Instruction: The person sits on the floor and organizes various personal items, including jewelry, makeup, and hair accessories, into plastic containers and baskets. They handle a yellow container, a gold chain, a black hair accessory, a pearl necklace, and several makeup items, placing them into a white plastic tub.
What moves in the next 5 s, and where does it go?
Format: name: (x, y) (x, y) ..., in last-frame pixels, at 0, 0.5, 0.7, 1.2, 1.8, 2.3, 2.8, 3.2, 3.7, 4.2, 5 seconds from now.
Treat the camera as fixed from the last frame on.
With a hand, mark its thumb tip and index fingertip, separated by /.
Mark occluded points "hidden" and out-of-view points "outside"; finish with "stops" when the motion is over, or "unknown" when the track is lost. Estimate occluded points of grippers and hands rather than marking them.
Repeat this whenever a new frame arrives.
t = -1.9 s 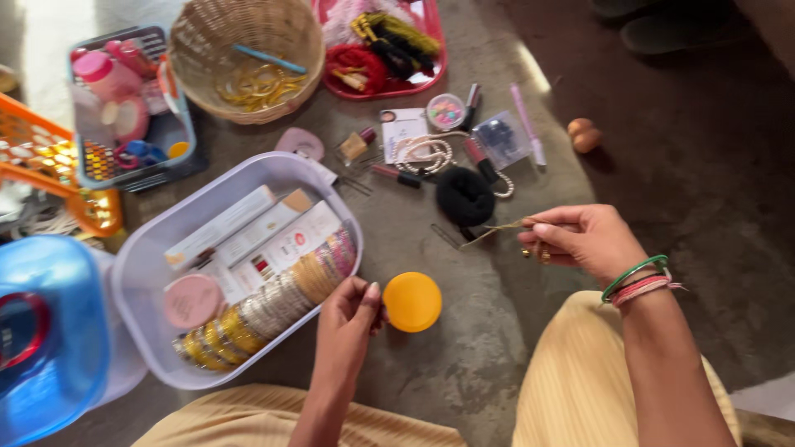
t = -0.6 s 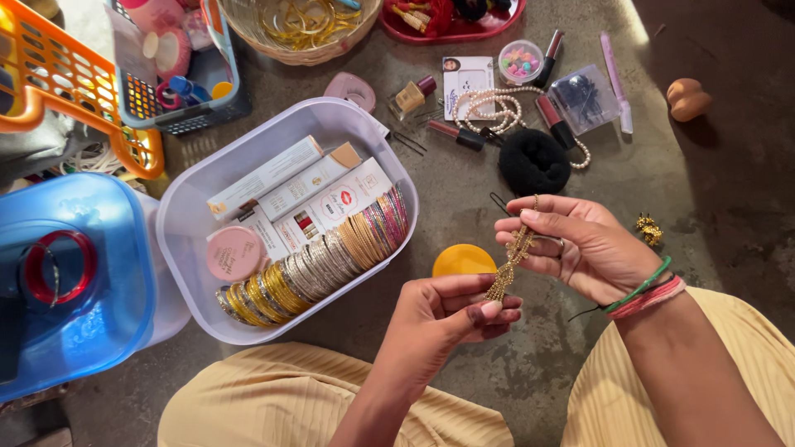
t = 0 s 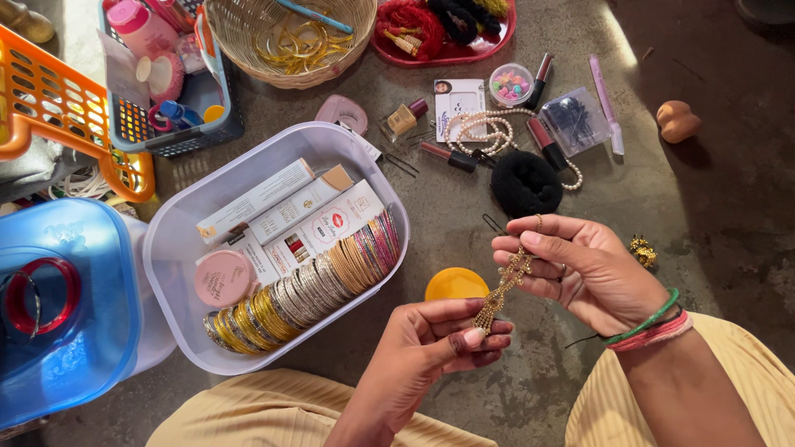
left hand: (477, 329)/(488, 302) (476, 337)/(488, 311) (476, 337)/(489, 313) (471, 333)/(484, 308) (474, 342)/(493, 302) (475, 346)/(495, 310) (474, 347)/(487, 314) (471, 334)/(482, 306) (436, 296)/(475, 305) (461, 319)/(479, 313) (465, 321)/(475, 305)
right hand: (536, 237)/(516, 226) (534, 243)/(513, 230) (530, 245)/(509, 231) (531, 244)/(513, 232) (534, 242)/(512, 228) (538, 243)/(514, 229) (531, 245)/(511, 232) (528, 239)/(512, 226) (517, 240)/(504, 229) (544, 229)/(508, 224) (537, 239)/(506, 221)

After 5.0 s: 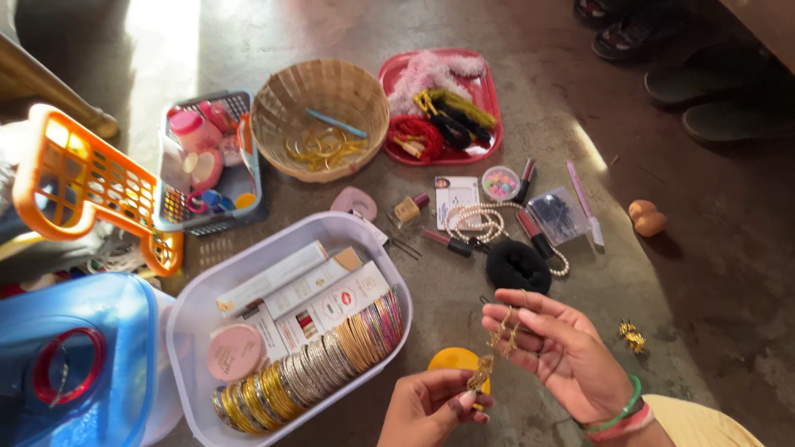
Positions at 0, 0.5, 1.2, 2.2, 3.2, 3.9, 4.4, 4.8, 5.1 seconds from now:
gold chain: (494, 350) (504, 356) (444, 425) (619, 335) (636, 344) stops
black hair bun donut: (517, 267) (517, 267) (517, 267) (517, 267) (520, 262) (349, 270) (124, 359) (119, 370) (141, 372)
left hand: (466, 398)/(476, 382) (472, 410)/(483, 391) (428, 378)/(451, 368) (466, 415)/(475, 394) (444, 368)/(451, 351) (277, 314)/(285, 300) (107, 334)/(110, 314) (123, 328)/(125, 309) (185, 308)/(192, 294)
right hand: (531, 317)/(502, 298) (540, 314)/(513, 295) (463, 425)/(451, 410) (635, 330)/(627, 321) (514, 289)/(523, 246) (375, 302)/(392, 259) (196, 386)/(212, 348) (220, 377)/(231, 343) (316, 314)/(319, 302)

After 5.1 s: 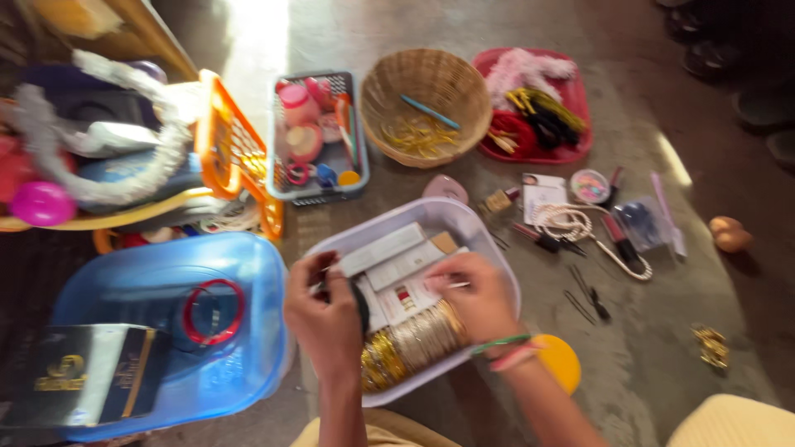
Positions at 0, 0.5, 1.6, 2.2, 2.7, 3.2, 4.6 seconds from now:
black hair bun donut: (358, 307) (358, 307) (337, 296) (337, 283) (270, 268) (301, 273) (350, 270)
round yellow container: (555, 364) (538, 362) (381, 292) (380, 282) (345, 314) stops
left hand: (333, 266)/(337, 255) (392, 271)/(394, 261) (367, 317)/(334, 264) (357, 300)/(321, 253) (307, 258)/(233, 239) (318, 258)/(267, 249) (324, 263)/(317, 254)
right hand: (430, 285)/(432, 274) (526, 386)/(541, 326) (374, 324)/(385, 255) (377, 310)/(388, 243) (346, 320)/(345, 277) (338, 310)/(327, 253) (401, 248)/(398, 235)

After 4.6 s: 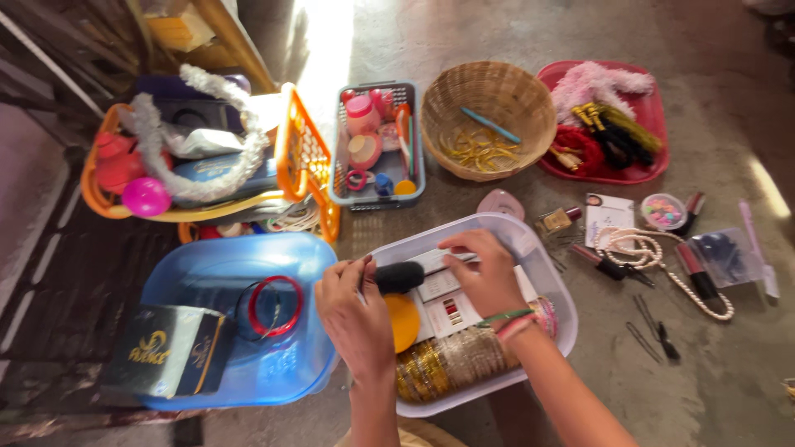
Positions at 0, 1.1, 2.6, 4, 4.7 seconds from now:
pearl necklace: (635, 250) (622, 253) (782, 445) (734, 432) (630, 394)
left hand: (373, 268)/(367, 260) (570, 328)/(578, 305) (578, 345)/(615, 376) (682, 401)/(693, 400) (578, 342)/(596, 371)
right hand: (446, 259)/(444, 246) (620, 261)/(638, 256) outside (770, 374)/(661, 384) (643, 367)/(624, 365)

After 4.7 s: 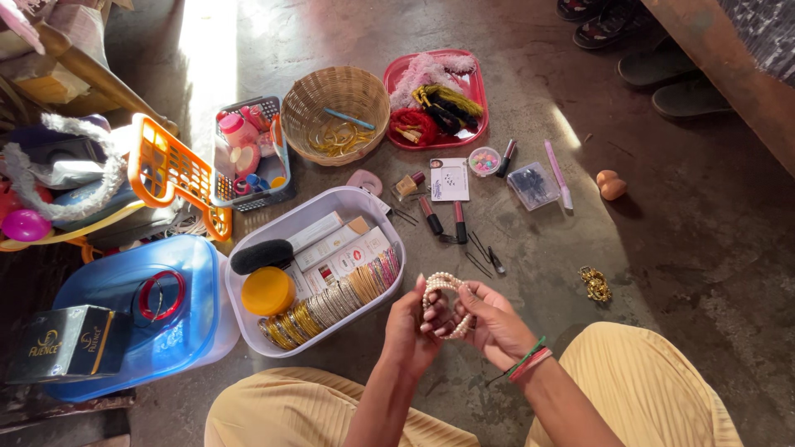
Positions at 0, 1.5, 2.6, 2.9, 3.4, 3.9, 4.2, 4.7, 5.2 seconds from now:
black hair bun donut: (262, 256) (262, 256) (249, 258) (245, 249) (248, 246) (266, 250) (254, 248) (214, 243) (208, 242)
pearl necklace: (446, 305) (371, 298) (319, 276) (312, 280) stops
left hand: (418, 277)/(431, 297) (340, 273)/(370, 245) (197, 268)/(209, 255) (207, 265)/(216, 255) (240, 269)/(217, 240) (248, 271)/(227, 243) (243, 267)/(222, 250) (203, 256)/(178, 253) (196, 256)/(173, 253)
right hand: (466, 286)/(457, 290) (474, 279)/(456, 269) (300, 275)/(304, 280) (306, 278)/(301, 267) (317, 259)/(302, 254) (281, 240)/(282, 226) (320, 254)/(322, 237) (330, 270)/(327, 256) (336, 265)/(329, 253)

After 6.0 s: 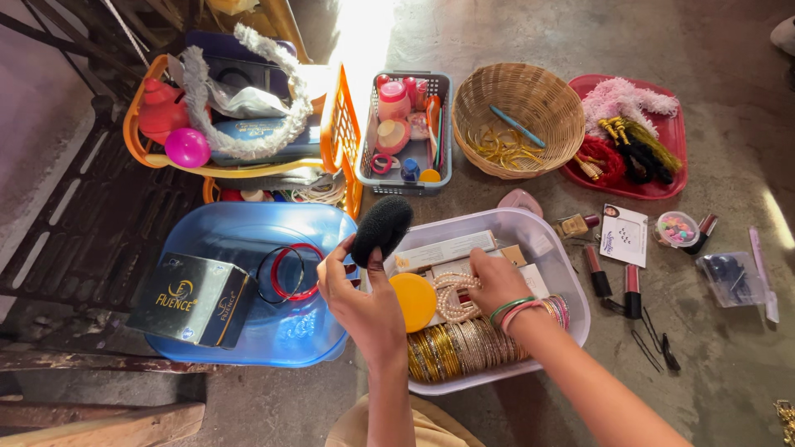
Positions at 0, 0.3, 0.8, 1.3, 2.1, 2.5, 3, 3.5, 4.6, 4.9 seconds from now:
black hair bun donut: (381, 231) (380, 233) (375, 230) (364, 230) (403, 243) (412, 247) (409, 255) stops
pearl necklace: (456, 297) (458, 298) (460, 292) (403, 258) (418, 269) (418, 269) hidden hidden hidden hidden
left hand: (376, 249)/(354, 241) (375, 249)/(353, 240) (370, 251)/(343, 242) (359, 250)/(331, 245) (386, 256)/(372, 234) (379, 257)/(367, 240) (406, 274)/(387, 242) (407, 266)/(380, 237) (525, 290)/(525, 265) (513, 284)/(510, 258)
right hand: (473, 284)/(477, 268) (480, 280)/(479, 268) (467, 273)/(471, 262) (414, 246)/(405, 239) (438, 240)/(426, 208) (426, 254)/(427, 225) (427, 258)/(434, 235) (488, 226)/(477, 218) (601, 242)/(657, 237) (612, 244)/(660, 236)

